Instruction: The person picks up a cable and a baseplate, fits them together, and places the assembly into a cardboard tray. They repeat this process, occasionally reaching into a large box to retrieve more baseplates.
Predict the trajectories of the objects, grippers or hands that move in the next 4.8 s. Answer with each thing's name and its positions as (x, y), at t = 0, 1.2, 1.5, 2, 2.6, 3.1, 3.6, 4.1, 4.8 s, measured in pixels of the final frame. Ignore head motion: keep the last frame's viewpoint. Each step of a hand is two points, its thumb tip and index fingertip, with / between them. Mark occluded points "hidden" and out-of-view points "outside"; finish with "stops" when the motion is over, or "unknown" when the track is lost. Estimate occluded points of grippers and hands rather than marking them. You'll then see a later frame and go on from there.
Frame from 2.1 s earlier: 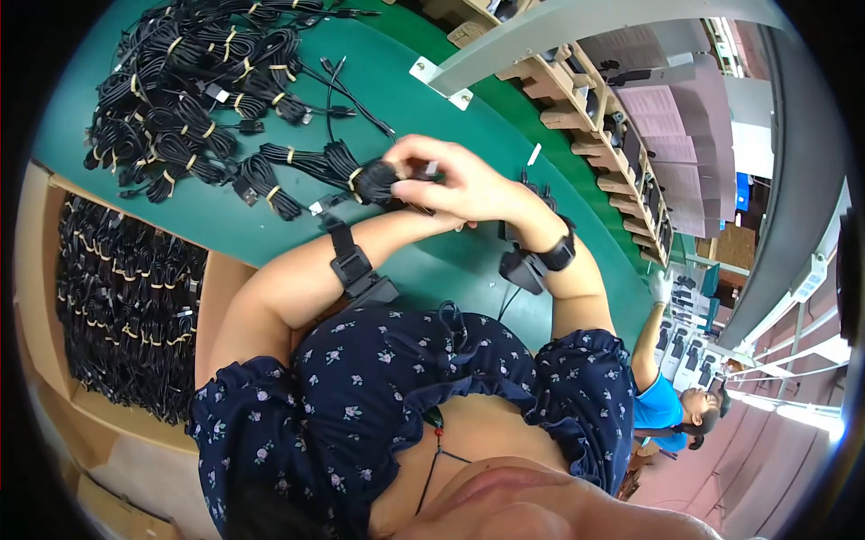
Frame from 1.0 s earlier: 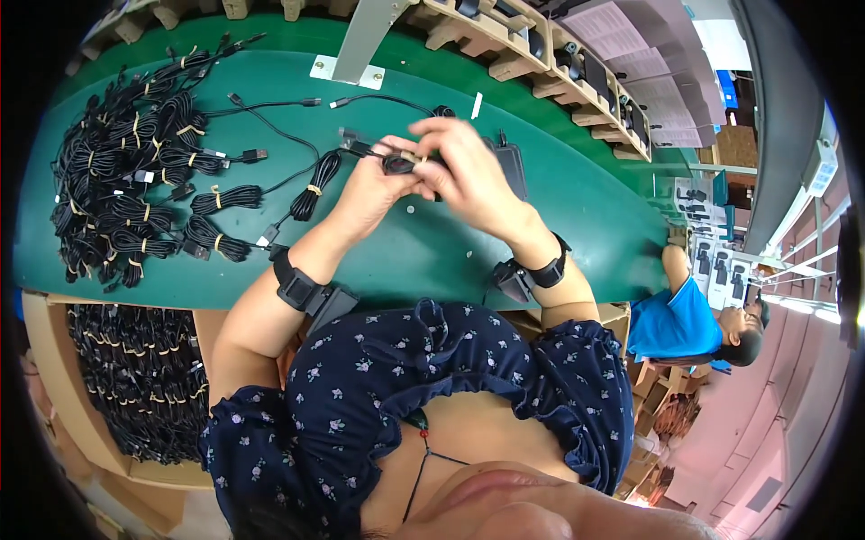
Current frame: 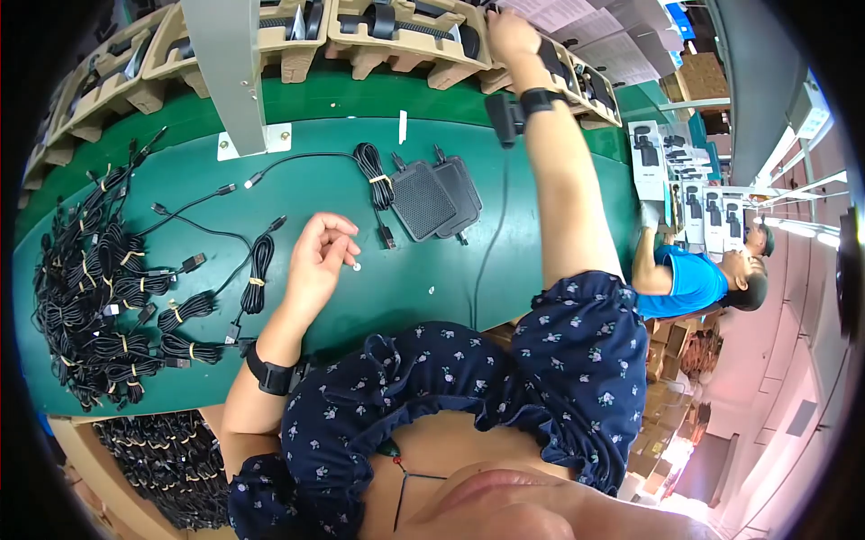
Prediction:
coiled black USB cable: (374, 177) (374, 177) (374, 177) (366, 207) (315, 212) (326, 201) (325, 201) (336, 202) (355, 255)
black plastic baseplate: (420, 201) (420, 201) (420, 201) (421, 203) (421, 205) (543, 54) (509, 32) (524, 44) (524, 44)
left hand: (347, 240)/(352, 225) (347, 243)/(352, 236) (350, 234)/(356, 227) (308, 207)/(295, 173) (337, 220)/(336, 209) (332, 216)/(344, 213) (323, 213)/(341, 207) (343, 226)/(353, 213) (360, 259)/(351, 231)
right hand: (491, 13)/(507, 17) (498, 28)/(500, 22) (501, 37)/(513, 30) (374, 217)/(370, 167) (441, 242)/(412, 190) (567, 36)/(566, 26) outside (433, 64)/(429, 43) (373, 275)/(360, 240)

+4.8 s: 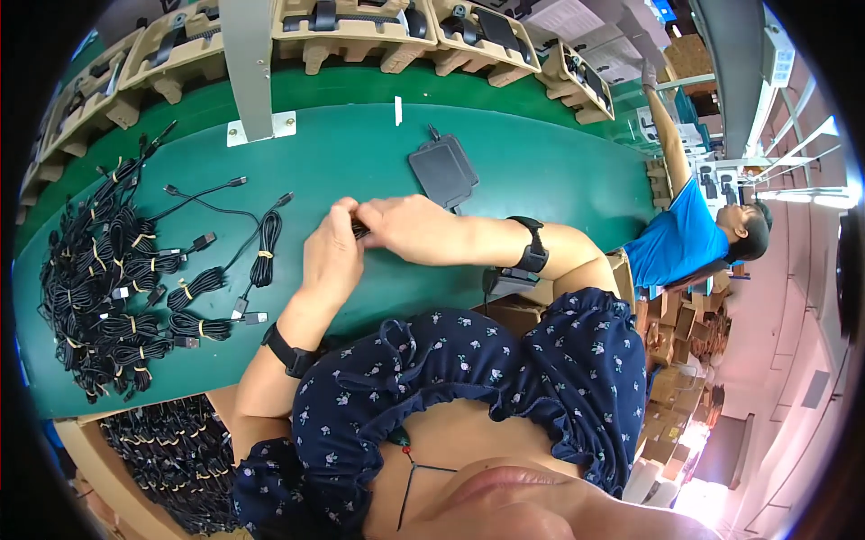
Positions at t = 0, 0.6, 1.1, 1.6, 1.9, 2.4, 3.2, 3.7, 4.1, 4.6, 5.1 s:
coiled black USB cable: (359, 227) (496, 19) hidden hidden hidden hidden hidden hidden hidden hidden hidden
black plastic baseplate: (442, 171) (442, 171) (442, 171) (442, 171) (442, 171) (444, 176) (453, 6) (463, 15) stops
left hand: (364, 235)/(355, 206) (357, 218)/(347, 173) (349, 221)/(343, 181) (347, 218)/(351, 190) (349, 209)/(354, 188) (354, 209)/(359, 189) (337, 205)/(348, 193) stops
right hand: (377, 247)/(364, 215) (496, 10)/(504, 5) (457, 8)/(475, 6) (463, 25)/(464, 21) (475, 29)/(476, 8) (442, 178)/(466, 136) (471, 4)/(483, 0) (523, 37)/(538, 37) (517, 35)/(516, 32) (511, 28)/(515, 29) (519, 31)/(524, 32)

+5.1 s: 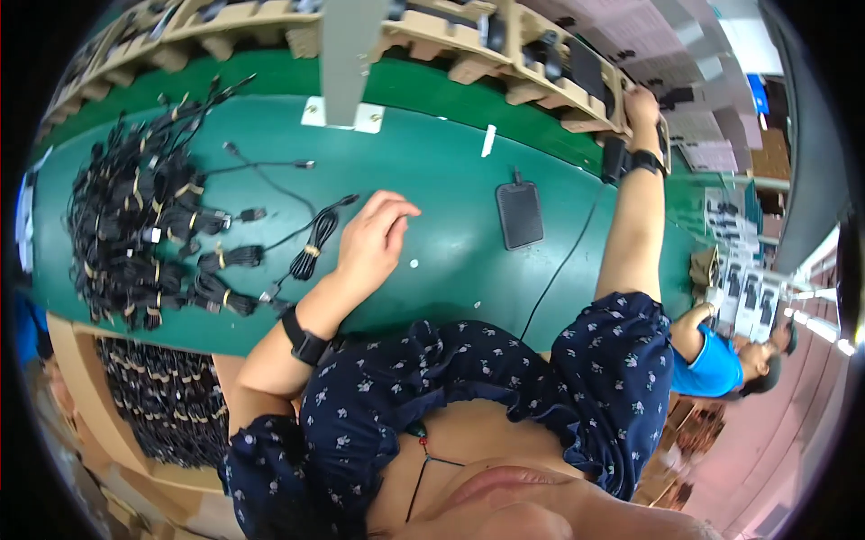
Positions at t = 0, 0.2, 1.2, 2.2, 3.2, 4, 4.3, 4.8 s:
coiled black USB cable: (314, 246) (314, 246) (464, 177) hidden hidden hidden hidden hidden
black plastic baseplate: (519, 215) (519, 215) (519, 215) (519, 215) (519, 215) (533, 172) (582, 80) (565, 44)
left hand: (403, 218)/(414, 212) (409, 215)/(418, 207) (383, 179)/(401, 175) (415, 225)/(427, 209) (414, 221)/(425, 209) (413, 218)/(422, 208) (409, 219)/(418, 209) (416, 224)/(427, 214)
right hand: (625, 88)/(629, 90) (630, 93)/(637, 95) (476, 152)/(446, 155) (581, 47)/(584, 47) (572, 56)/(574, 49) (533, 187)/(533, 162) (621, 72)/(622, 54) (584, 16)/(581, 8)

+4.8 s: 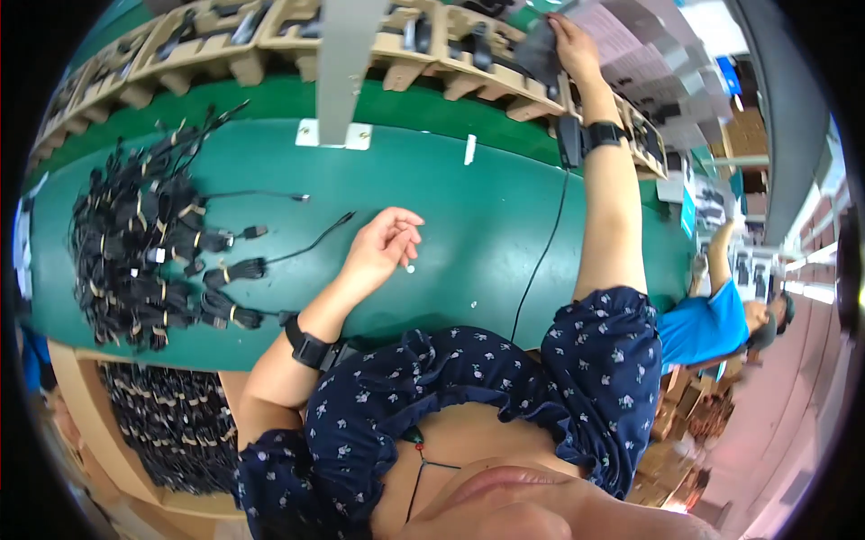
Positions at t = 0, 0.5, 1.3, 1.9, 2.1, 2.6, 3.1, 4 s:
coiled black USB cable: (234, 273) (234, 273) (321, 151) (391, 197) (433, 131) (510, 54) hidden hidden
left hand: (411, 234)/(421, 224) (422, 226)/(433, 212) (430, 216)/(430, 202) (392, 195)/(396, 187) (384, 198)/(383, 184) (395, 214)/(399, 206) (394, 213)/(399, 206) (370, 205)/(373, 196)
right hand: (553, 25)/(549, 17) (343, 153)/(332, 141) (342, 143)/(324, 142) (402, 204)/(390, 182) (443, 131)/(437, 105) (514, 43)/(515, 41) (493, 38)/(503, 31) (524, 53)/(539, 44)

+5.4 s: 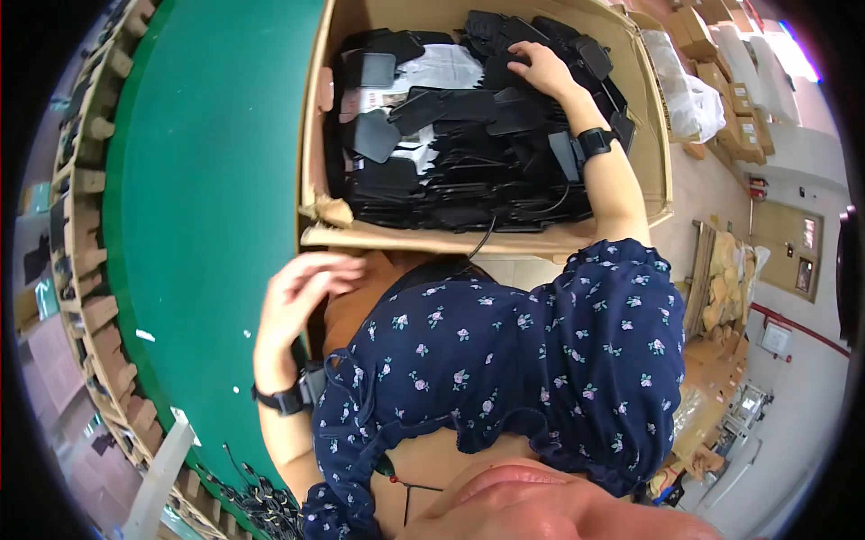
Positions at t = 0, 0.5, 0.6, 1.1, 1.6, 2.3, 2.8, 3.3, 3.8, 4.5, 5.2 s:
stack of black baseplates: hidden hidden hidden (506, 43) (501, 43) outside (185, 159) (196, 216) (216, 252) stops
black plastic baseplate: hidden hidden hidden hidden hidden hidden hidden (179, 269) (197, 289) (163, 416) (45, 284)
left hand: (330, 271)/(344, 256) (205, 284)/(208, 272) (205, 282)/(208, 270) (205, 293)/(207, 279) (205, 296)/(207, 280) (205, 286)/(207, 274) (208, 278)/(186, 276) (214, 267)/(164, 291) (223, 270)/(179, 271) (234, 329)/(189, 339) (239, 336)/(219, 334)
right hand: (517, 62)/(519, 47) (465, 14)/(473, 5) (467, 10)/(483, 8) (513, 46)/(516, 22) (516, 47)/(517, 24) outside (167, 182)/(137, 132) (165, 247)/(141, 200) (224, 247)/(192, 212) (146, 305)/(140, 313) (44, 196)/(49, 173)

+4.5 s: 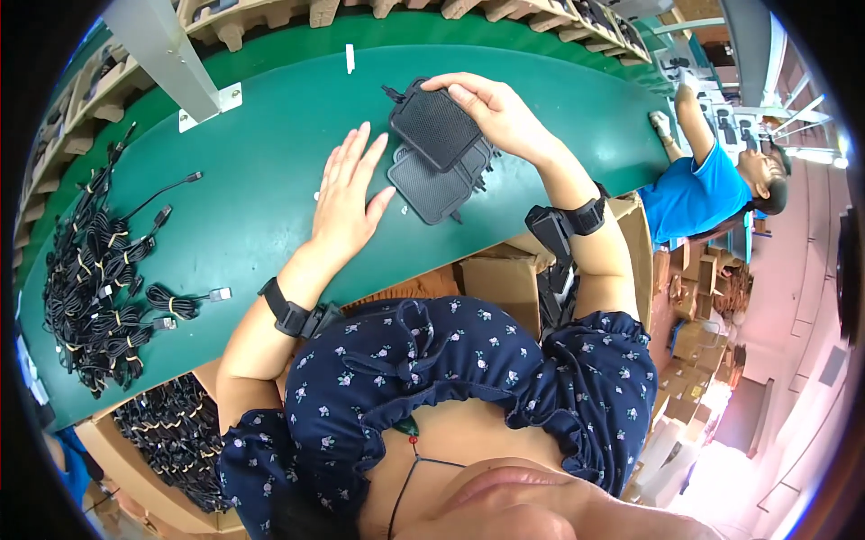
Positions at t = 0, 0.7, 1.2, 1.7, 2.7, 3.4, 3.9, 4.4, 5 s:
coiled black USB cable: (172, 302) (172, 302) (172, 302) (162, 306) (344, 61) (358, 166) outside hidden hidden
black plastic baseplate: (435, 124) outside hidden hidden hidden outside outside outside hidden
left hand: (390, 190)/(386, 135) (378, 194)/(382, 170) (387, 185)/(389, 165) (387, 168)/(389, 146) (292, 123)/(285, 104) (350, 153)/(370, 158) (335, 154)/(349, 146) (335, 160)/(348, 153) (335, 153)/(346, 147)
right hand: (451, 95)/(433, 79) outside outside (179, 314)/(175, 266) (368, 82)/(358, 70) (372, 158)/(336, 126) outside outside outside

